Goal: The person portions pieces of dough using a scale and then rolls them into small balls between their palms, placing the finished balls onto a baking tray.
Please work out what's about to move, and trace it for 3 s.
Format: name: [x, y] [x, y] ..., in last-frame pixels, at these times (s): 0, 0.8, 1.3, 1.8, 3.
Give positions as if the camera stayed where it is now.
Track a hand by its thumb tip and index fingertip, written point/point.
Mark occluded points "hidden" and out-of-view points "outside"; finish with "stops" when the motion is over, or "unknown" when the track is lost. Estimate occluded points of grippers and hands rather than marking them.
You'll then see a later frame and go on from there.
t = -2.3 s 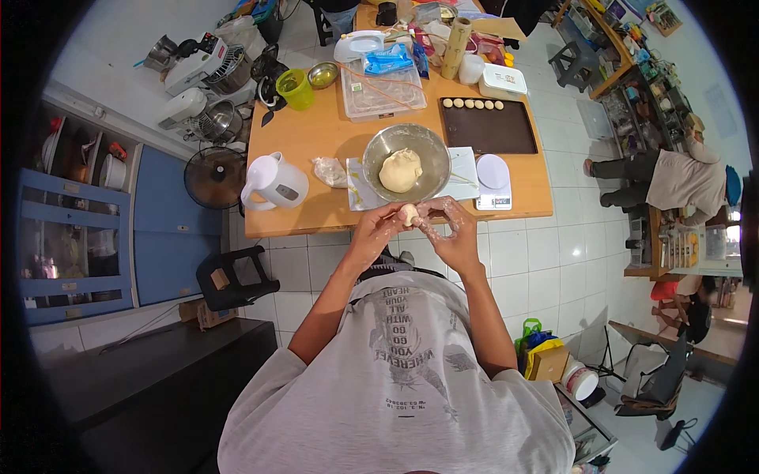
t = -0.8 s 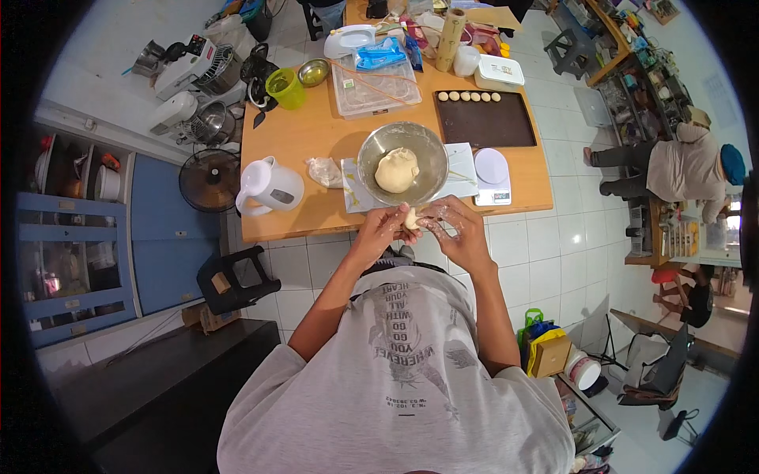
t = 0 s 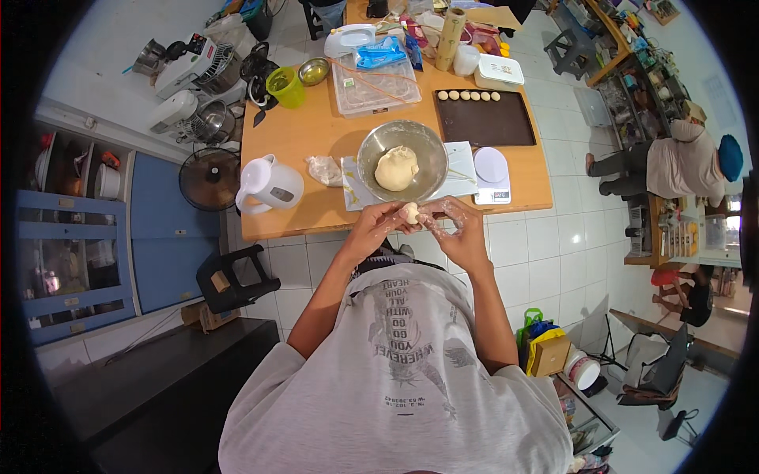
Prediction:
small dough ball: [410, 213] [413, 215] [417, 207] [407, 178] [392, 124]
left hand: [404, 213]/[416, 208] [406, 205]/[418, 206] [410, 203]/[420, 199] [401, 173]/[410, 178] [387, 119]/[401, 127]
right hand: [423, 221]/[423, 210] [426, 220]/[427, 208] [429, 215]/[430, 203] [419, 182]/[419, 167] [401, 124]/[402, 108]

